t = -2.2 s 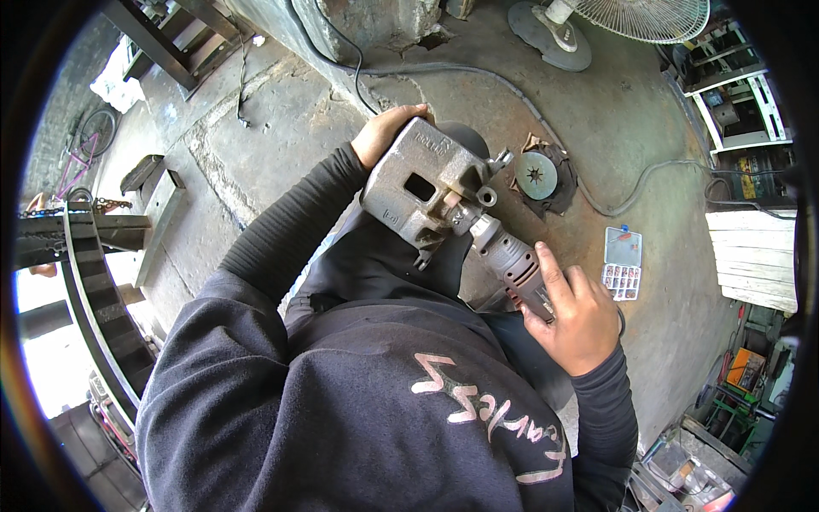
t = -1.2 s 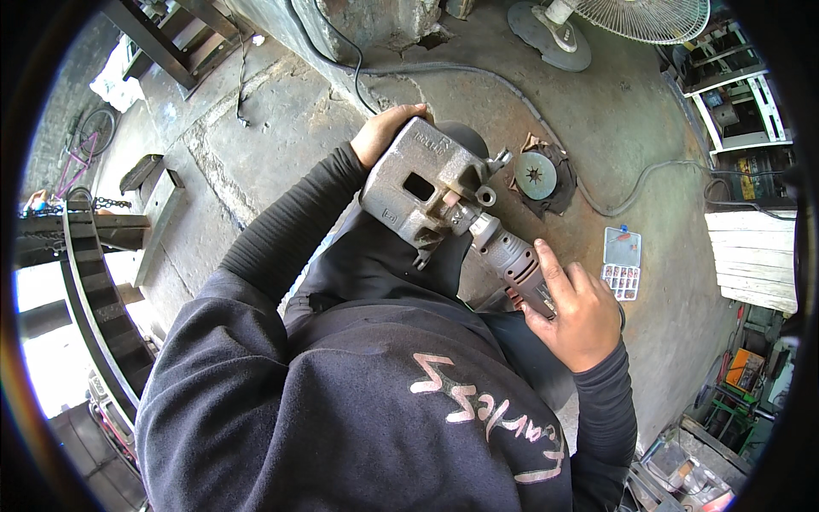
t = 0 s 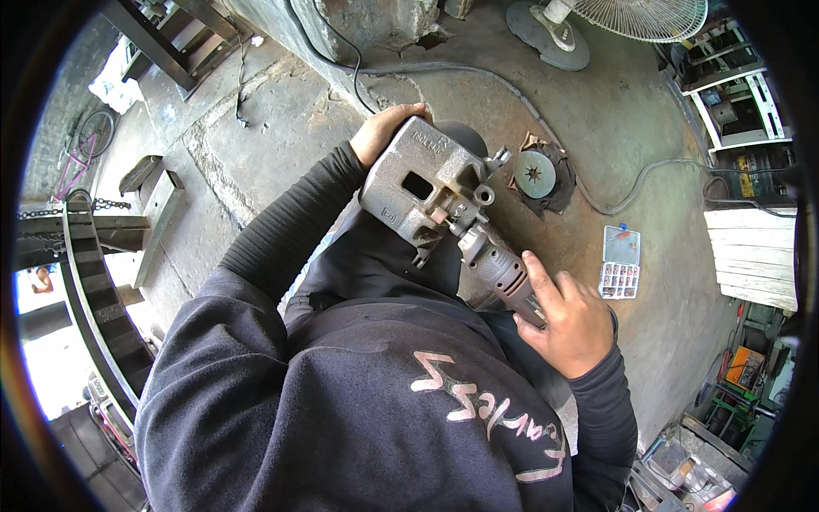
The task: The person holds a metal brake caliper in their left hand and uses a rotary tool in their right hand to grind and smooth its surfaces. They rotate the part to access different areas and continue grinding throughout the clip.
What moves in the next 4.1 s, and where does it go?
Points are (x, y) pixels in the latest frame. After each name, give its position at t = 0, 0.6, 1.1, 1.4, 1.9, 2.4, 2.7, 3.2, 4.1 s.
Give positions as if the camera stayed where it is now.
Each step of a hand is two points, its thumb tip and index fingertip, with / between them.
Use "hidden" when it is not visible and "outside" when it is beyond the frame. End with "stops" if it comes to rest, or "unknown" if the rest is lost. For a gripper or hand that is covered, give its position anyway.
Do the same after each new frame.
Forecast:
gray corded rotary tool: (503, 273) (516, 265) (516, 269) (514, 275) (519, 269) (526, 266) (527, 264) (514, 275) (516, 263)
right hand: (524, 320)/(527, 253) (535, 312)/(540, 244) (536, 316)/(540, 248) (542, 324)/(543, 251) (547, 327)/(546, 247) (550, 330)/(549, 249) (551, 327)/(548, 246) (542, 324)/(541, 249) (534, 316)/(538, 246)

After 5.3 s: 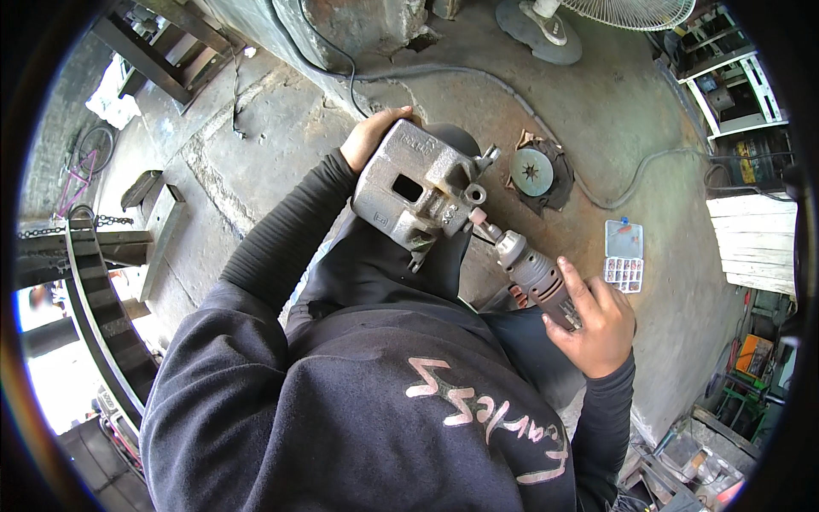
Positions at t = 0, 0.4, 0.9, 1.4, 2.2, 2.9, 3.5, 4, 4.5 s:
metal brake caliper: (416, 188) (416, 190) (407, 199) (408, 214) (378, 203) (371, 207) (357, 208) (354, 217) (364, 215)
gray corded rotary tool: (540, 279) (525, 273) (497, 269) (494, 268) (462, 270) (467, 265) (452, 269) (466, 270) (475, 270)
left hand: (399, 106)/(419, 125) (397, 107)/(417, 126) (344, 138)/(371, 148) (339, 165)/(367, 173) (317, 157)/(348, 165) (316, 160)/(339, 168) (303, 162)/(329, 170) (299, 164)/(323, 175) (304, 164)/(330, 183)
right hand: (553, 318)/(560, 254) (530, 319)/(552, 254) (481, 315)/(523, 256) (484, 320)/(526, 260) (464, 326)/(499, 256) (462, 322)/(497, 256) (457, 328)/(490, 256) (476, 328)/(501, 256) (488, 327)/(508, 251)

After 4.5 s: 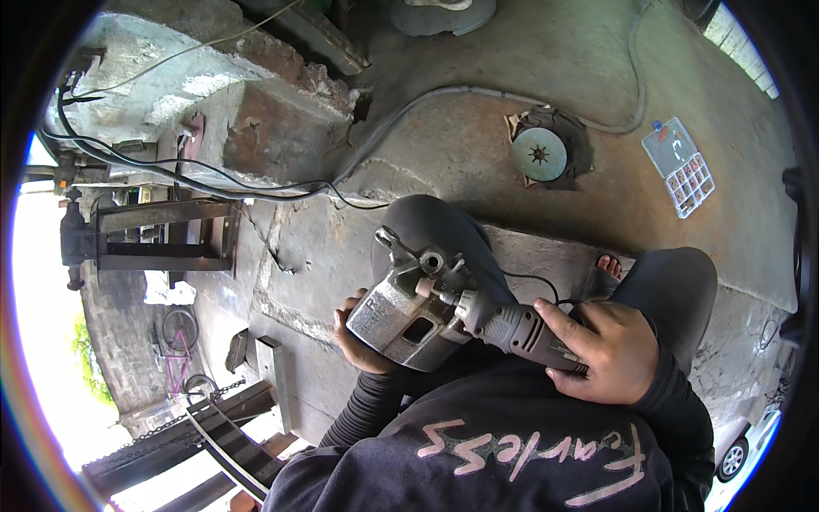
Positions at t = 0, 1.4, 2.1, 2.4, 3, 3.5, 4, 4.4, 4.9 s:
metal brake caliper: (407, 316) (405, 315) (405, 316) (404, 316) (402, 316) (424, 308) stops
gray corded rotary tool: (516, 330) (518, 321) (515, 322) (515, 322) (513, 328) (527, 297) (528, 300) (517, 324) (521, 324)
left hand: (332, 308)/(362, 309) (331, 304)/(357, 297) (333, 303)/(359, 298) (330, 305)/(357, 286) (333, 301)/(359, 297) (342, 306)/(375, 303) (351, 308)/(392, 307) stops
right hand: (558, 369)/(536, 300) (553, 368)/(535, 297) (550, 368)/(532, 296) (554, 369)/(533, 296) (555, 368)/(534, 295) (569, 337)/(542, 264) (555, 344)/(535, 269) (552, 359)/(529, 289) (552, 361)/(531, 291)

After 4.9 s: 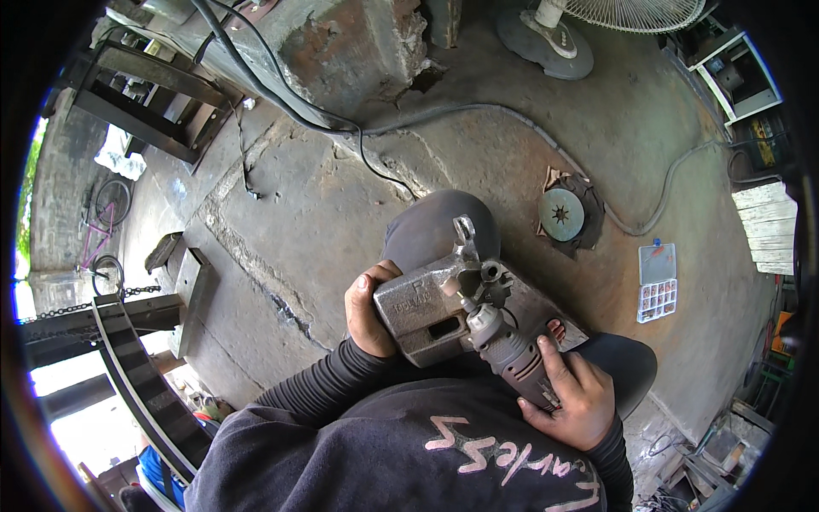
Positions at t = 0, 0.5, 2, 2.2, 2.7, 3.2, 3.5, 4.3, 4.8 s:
metal brake caliper: (434, 310) (431, 308) (435, 303) (437, 303) (435, 296) (431, 291) stops
gray corded rotary tool: (516, 358) (519, 359) (516, 368) (504, 363) (499, 370) (497, 368) (503, 359) (485, 368) (482, 368)
left hand: (361, 279)/(399, 294) (357, 276)/(396, 288) (357, 266)/(398, 278) (358, 264)/(397, 275) (354, 266)/(386, 270) (348, 263)/(377, 262) (349, 258)/(374, 260) (346, 260)/(376, 265) (344, 263)/(376, 260)
right hand: (526, 398)/(543, 335) (525, 403)/(543, 339) (522, 408)/(537, 347) (514, 405)/(530, 344) (509, 409)/(534, 348) (508, 414)/(530, 350) (504, 409)/(528, 347) (490, 419)/(508, 355) (490, 416)/(511, 354)

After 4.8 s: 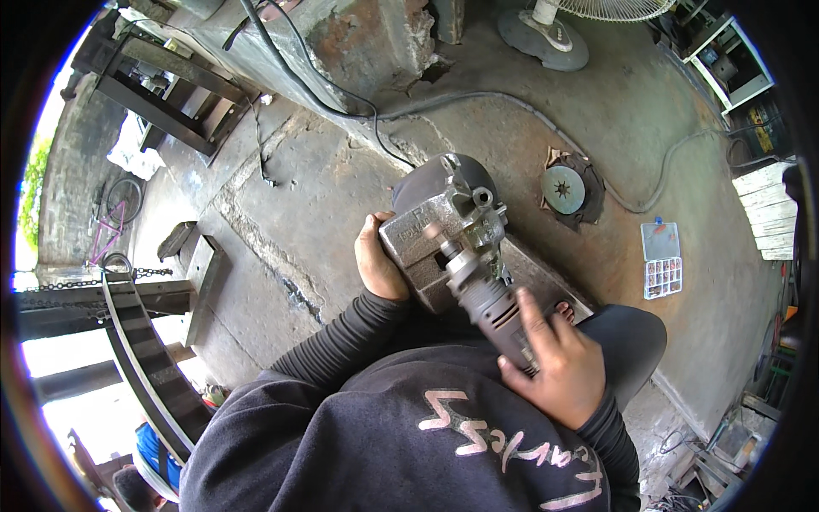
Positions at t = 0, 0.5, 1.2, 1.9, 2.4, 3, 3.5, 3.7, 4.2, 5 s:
metal brake caliper: (436, 244) (432, 243) (431, 243) (435, 248) (437, 245) (451, 258) (452, 259) (448, 255) (437, 255) (439, 256)
gray corded rotary tool: (493, 307) (494, 307) (488, 310) (474, 317) (498, 311) (516, 311) (528, 321) (509, 331) (506, 296) (502, 291)
left hand: (361, 220)/(390, 219) (358, 217)/(386, 217) (356, 212)/(382, 210) (357, 221)/(383, 221) (359, 218)/(386, 221) (390, 234)/(417, 251) (390, 239)/(413, 253) (380, 234)/(406, 249) (364, 219)/(394, 228) (372, 218)/(401, 231)
right hand: (502, 363)/(519, 289) (502, 361)/(521, 287) (497, 364)/(514, 290) (492, 368)/(505, 298) (504, 365)/(530, 289) (517, 363)/(545, 292) (526, 377)/(548, 304) (524, 386)/(540, 314) (512, 361)/(540, 283) (515, 357)/(534, 275)

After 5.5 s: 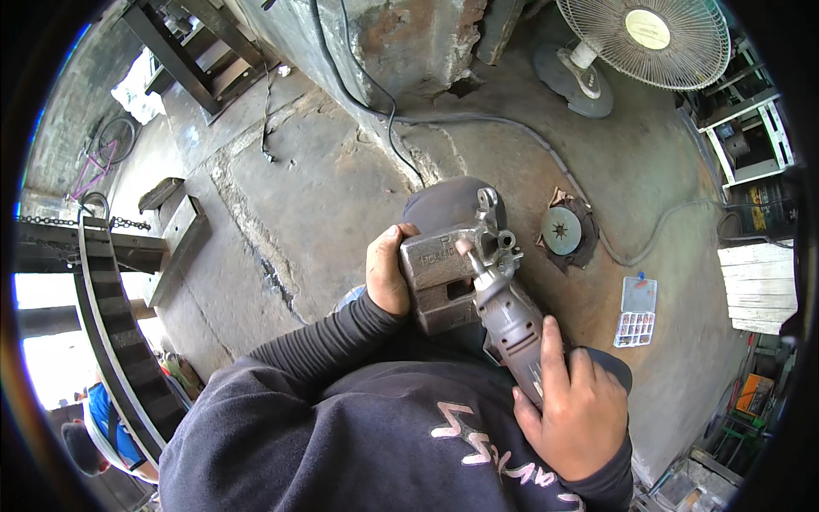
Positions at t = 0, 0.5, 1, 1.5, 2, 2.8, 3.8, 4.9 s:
metal brake caliper: (450, 275) (449, 273) (448, 272) (446, 276) (445, 275) (437, 276) (431, 275) (417, 251)
gray corded rotary tool: (514, 325) (515, 344) (513, 325) (506, 314) (539, 333) (510, 323) (508, 333) (549, 265)
left hand: (391, 226)/(419, 246) (384, 226)/(411, 245) (386, 225)/(412, 244) (381, 226)/(407, 244) (379, 225)/(404, 247) (374, 225)/(398, 247) (365, 220)/(394, 240) (418, 170)/(418, 203)
right hand: (524, 397)/(553, 320) (529, 411)/(551, 332) (528, 397)/(550, 321) (518, 377)/(537, 307) (532, 388)/(569, 322) (506, 372)/(539, 309) (504, 383)/(538, 320) (561, 299)/(570, 241)

